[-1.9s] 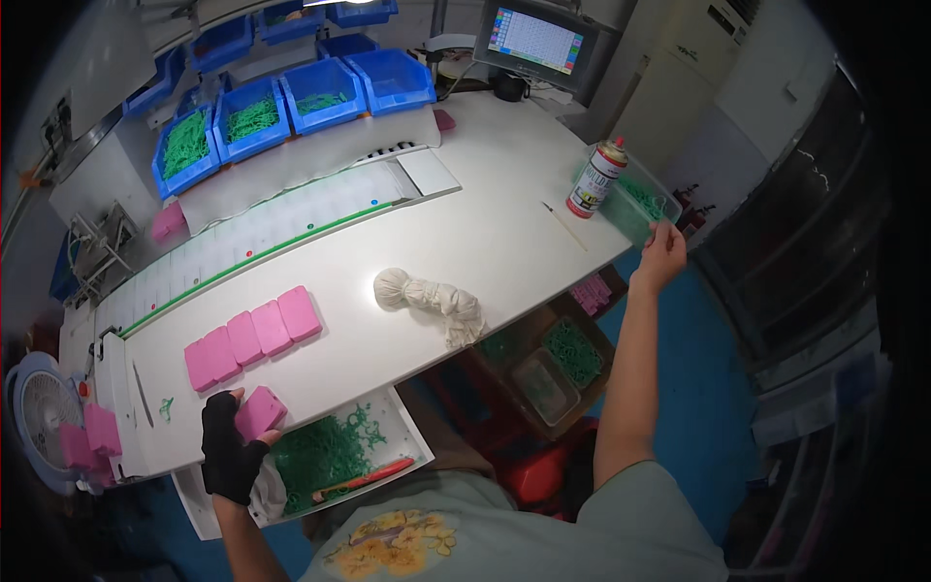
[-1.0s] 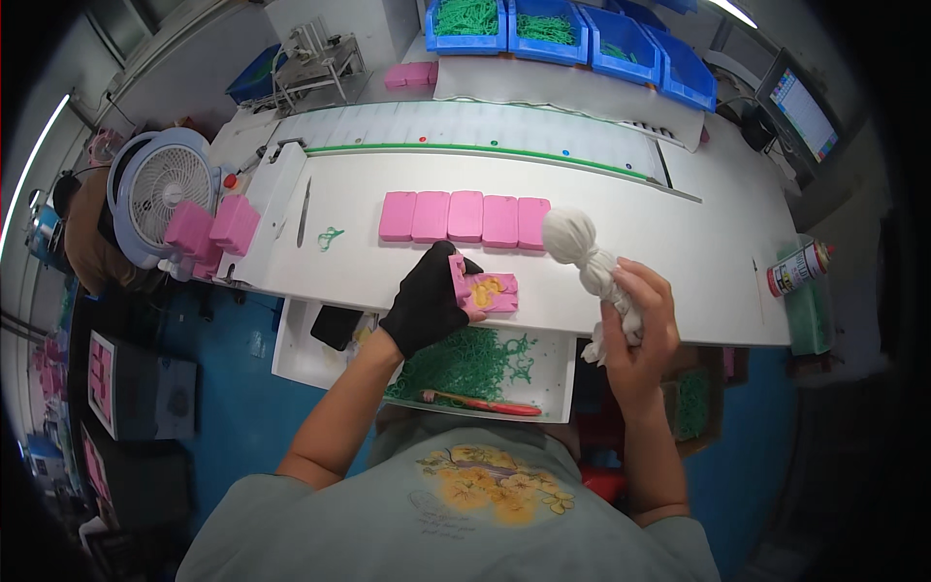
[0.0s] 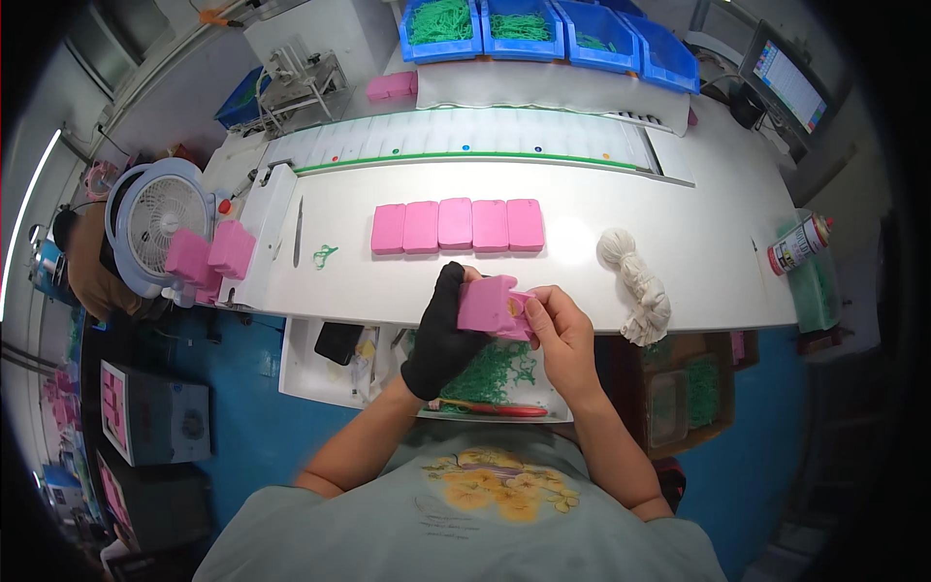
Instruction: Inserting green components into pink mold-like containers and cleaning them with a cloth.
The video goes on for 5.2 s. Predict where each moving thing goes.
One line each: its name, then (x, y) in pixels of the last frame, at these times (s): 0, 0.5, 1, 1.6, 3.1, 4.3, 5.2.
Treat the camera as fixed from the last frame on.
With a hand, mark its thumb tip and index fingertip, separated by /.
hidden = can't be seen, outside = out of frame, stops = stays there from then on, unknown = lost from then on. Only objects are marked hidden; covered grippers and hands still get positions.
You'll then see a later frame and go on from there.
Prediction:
pink mold: (495, 308) (475, 316) (486, 311) (487, 323) (487, 129) (329, 140) (329, 140)
pink mold: (524, 224) (524, 224) (524, 224) (524, 224) (524, 224) (526, 266) (521, 310)
left hand: (498, 327)/(478, 290) (486, 315)/(459, 299) (481, 309)/(468, 296) (487, 327)/(484, 299) (488, 154)/(485, 119) (534, 300)/(535, 236) (512, 320)/(512, 301)
right hand: (527, 302)/(521, 307) (507, 308)/(496, 314) (501, 312)/(505, 299) (497, 332)/(499, 307) (570, 299)/(567, 294) (581, 291)/(562, 289) (522, 312)/(513, 295)

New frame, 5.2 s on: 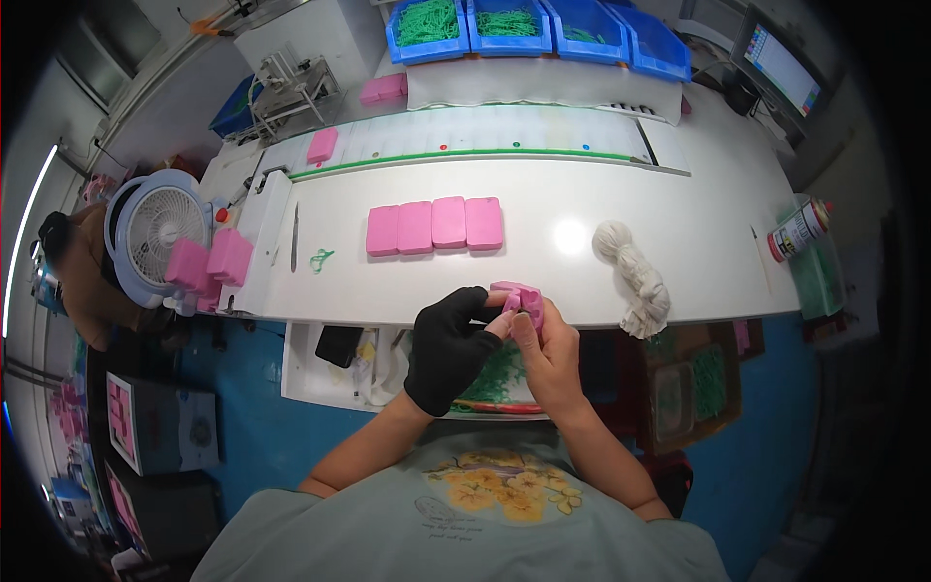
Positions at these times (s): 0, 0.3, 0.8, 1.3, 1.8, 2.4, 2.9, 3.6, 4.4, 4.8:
pink mold: (518, 307) (528, 314) (518, 317) (468, 322) (474, 334) (475, 344) (455, 330) (441, 333) (446, 325) (446, 316)
small green looped component: hidden hidden (524, 313) (475, 315) (487, 325) (488, 331) (463, 323) (473, 344) (470, 325) (466, 316)
left hand: (509, 317)/(509, 298) (522, 318)/(522, 301) (513, 350)/(509, 300) (488, 348)/(451, 304) (489, 359)/(454, 316) (484, 361)/(470, 317) (472, 358)/(436, 315) (389, 335)/(467, 316) (418, 345)/(467, 300) (423, 336)/(465, 291)
right hand: (519, 309)/(510, 292) (534, 307)/(529, 288) (540, 303)/(519, 293) (522, 309)/(511, 305) (502, 334)/(497, 330) (497, 337)/(499, 339) (498, 339)/(500, 341) (496, 331)/(491, 336) (495, 328)/(500, 321) (507, 301)/(504, 295)

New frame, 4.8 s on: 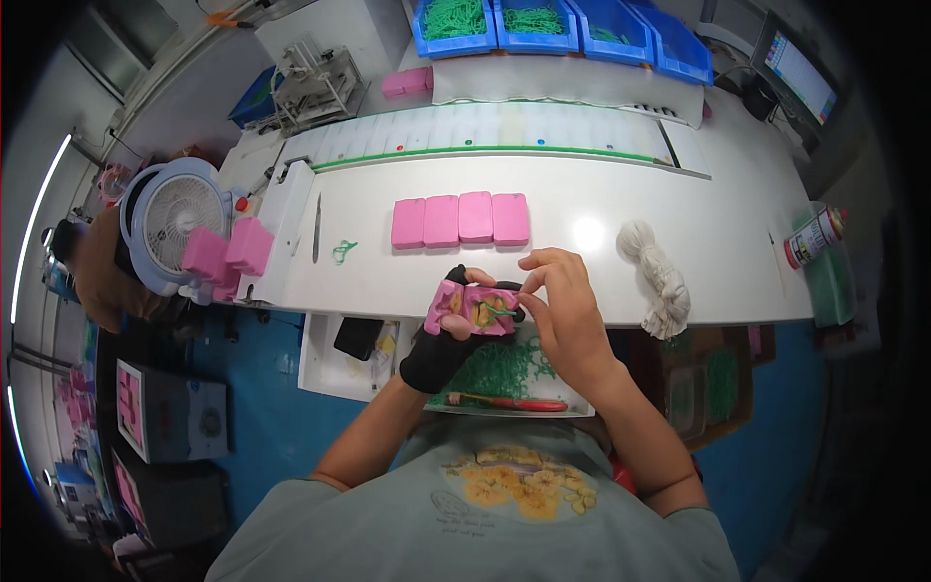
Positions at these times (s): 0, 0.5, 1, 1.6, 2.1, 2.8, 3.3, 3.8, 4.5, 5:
pink mold: (474, 310) (471, 290) (474, 288) (479, 289) (483, 287) (491, 284) (490, 287) (461, 283) (479, 315) (479, 316)
small green looped component: (493, 310) (495, 288) (503, 285) (506, 289) (510, 291) (516, 292) (516, 294) (543, 282) (518, 317) (518, 319)
left hand: (451, 329)/(491, 285) (450, 306)/(482, 264) (453, 283)/(490, 267) (476, 277)/(496, 270) (483, 273)/(497, 271) (489, 267)/(506, 267) (487, 273)/(505, 272) (494, 300)/(440, 274) (509, 326)/(510, 310) (507, 324)/(514, 311)
right hand: (533, 296)/(532, 290) (500, 314)/(512, 301) (516, 285)/(524, 296) (515, 305)/(528, 311) (515, 309)/(525, 313) (521, 311)/(530, 313) (535, 291)/(542, 306) (563, 279)/(559, 292) (534, 321)/(540, 319) (536, 324)/(541, 322)

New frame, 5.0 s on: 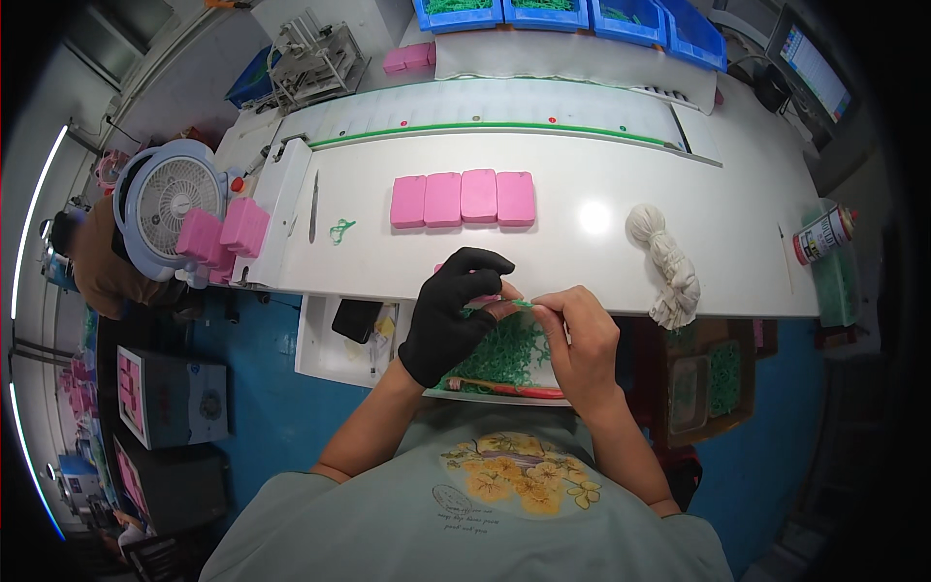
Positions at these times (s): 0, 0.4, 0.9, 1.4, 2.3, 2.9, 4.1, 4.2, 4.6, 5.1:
pink mold: (480, 300) (478, 301) (480, 301) (481, 298) (483, 290) (482, 288) (439, 270) (439, 270) (440, 269) (469, 284)
small green looped component: (521, 304) (520, 306) (521, 306) (526, 303) (518, 293) (517, 294) (512, 316) (512, 316) (510, 315) (545, 330)
left hand: (509, 309)/(516, 295) (508, 311)/(514, 296) (512, 315)/(516, 294) (512, 312)/(515, 295) (513, 310)/(509, 282) (518, 320)/(508, 279) (507, 326)/(505, 310) (507, 328)/(504, 311) (508, 332)/(506, 310) (474, 314)/(465, 277)
right hand: (539, 309)/(545, 308) (536, 311)/(543, 308) (536, 311)/(540, 307) (542, 304)/(535, 304) (541, 301)/(528, 314) (537, 306)/(528, 322) unknown

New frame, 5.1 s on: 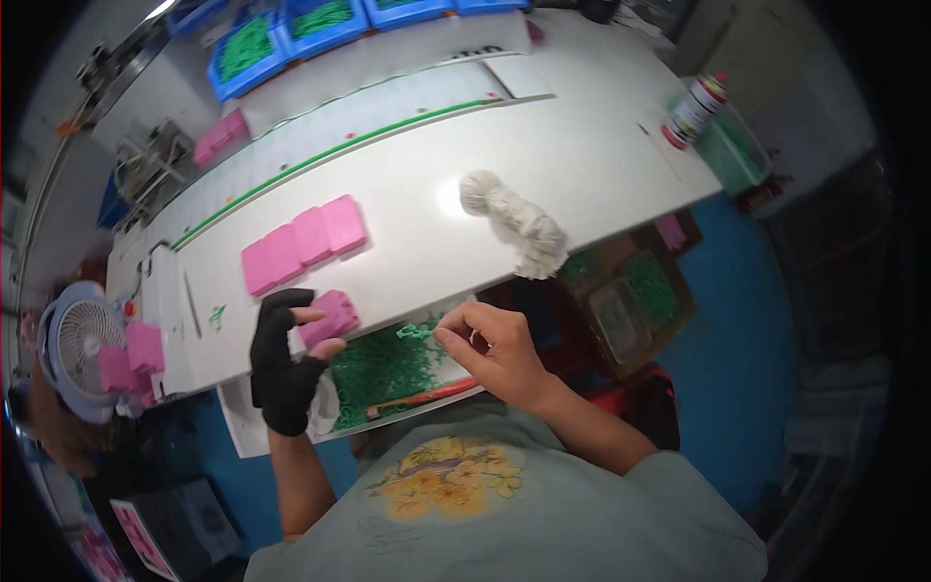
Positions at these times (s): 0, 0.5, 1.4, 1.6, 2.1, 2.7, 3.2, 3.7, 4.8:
white knotted cloth pouch: (515, 218) (515, 218) (515, 218) (515, 218) (370, 299) (507, 233) stops
pink mold: (327, 320) (329, 314) (336, 313) (343, 301) (335, 300) (374, 309) (360, 325) (373, 317) (384, 305)
small green looped component: (416, 333) (626, 313) hidden hidden hidden hidden hidden hidden hidden
left hand: (343, 345)/(321, 315) (343, 334)/(311, 290) (342, 336)/(327, 286) (354, 326)/(327, 287) (365, 316)/(322, 297) (394, 334)/(341, 304) (364, 304)/(350, 311) (371, 305)/(354, 305) (386, 313)/(364, 283)
right hand: (447, 333)/(450, 334) (633, 323)/(628, 329) (606, 241)/(608, 226) (539, 236)/(548, 195) (417, 312)/(378, 295) (409, 277)/(414, 279) (384, 301)/(387, 304) (386, 299)/(387, 297) (391, 303)/(389, 278)

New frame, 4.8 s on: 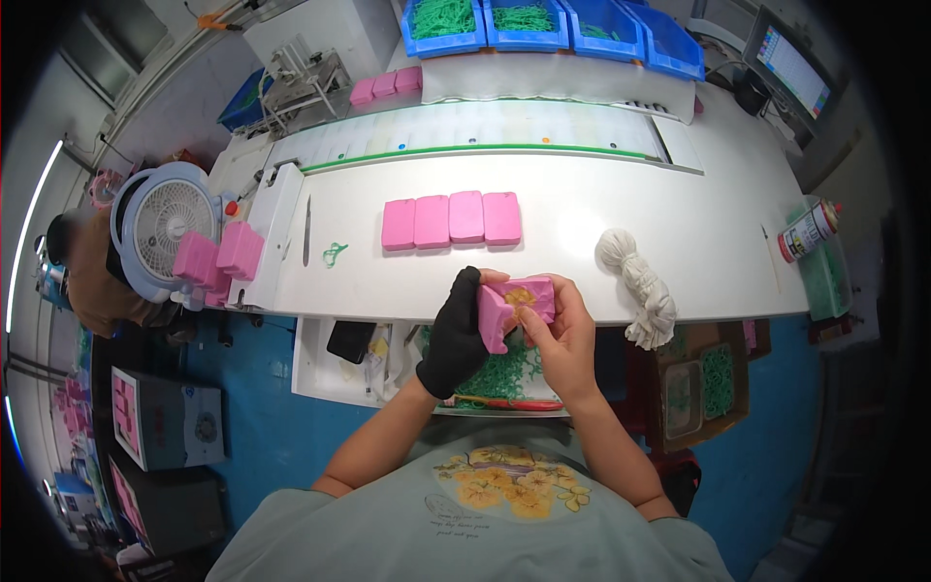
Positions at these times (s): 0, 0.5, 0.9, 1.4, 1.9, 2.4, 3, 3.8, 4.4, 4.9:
pink mold: (514, 308) (515, 312) (520, 314) (508, 322) (509, 329) (517, 326) (525, 204) (433, 122) (382, 122) (382, 122)
pink mold: (502, 217) (502, 217) (502, 217) (502, 217) (502, 217) (502, 217) (502, 217) (502, 217) (502, 217) (513, 247)
pink mold: (465, 215) (465, 215) (465, 215) (465, 215) (465, 215) (465, 215) (465, 215) (465, 215) (465, 215) (479, 243)
pink mold: (432, 221) (432, 221) (432, 221) (432, 221) (432, 221) (432, 221) (432, 221) (432, 221) (429, 221) (448, 247)
left hand: (514, 316)/(501, 282) (516, 319)/(497, 286) (531, 336)/(507, 295) (512, 328)/(510, 301) (502, 320)/(507, 311) (510, 319)/(505, 297) (524, 241)/(532, 173) (432, 151)/(420, 111) (454, 254)/(436, 186) (473, 275)/(467, 214)
right hand: (521, 309)/(525, 285) (529, 298)/(523, 298) (538, 300)/(531, 299) (518, 327)/(523, 304) (514, 334)/(523, 314) (511, 331)/(522, 305) (572, 274)/(562, 263) (572, 294)/(569, 287) (551, 274)/(558, 252) (508, 275)/(514, 217)

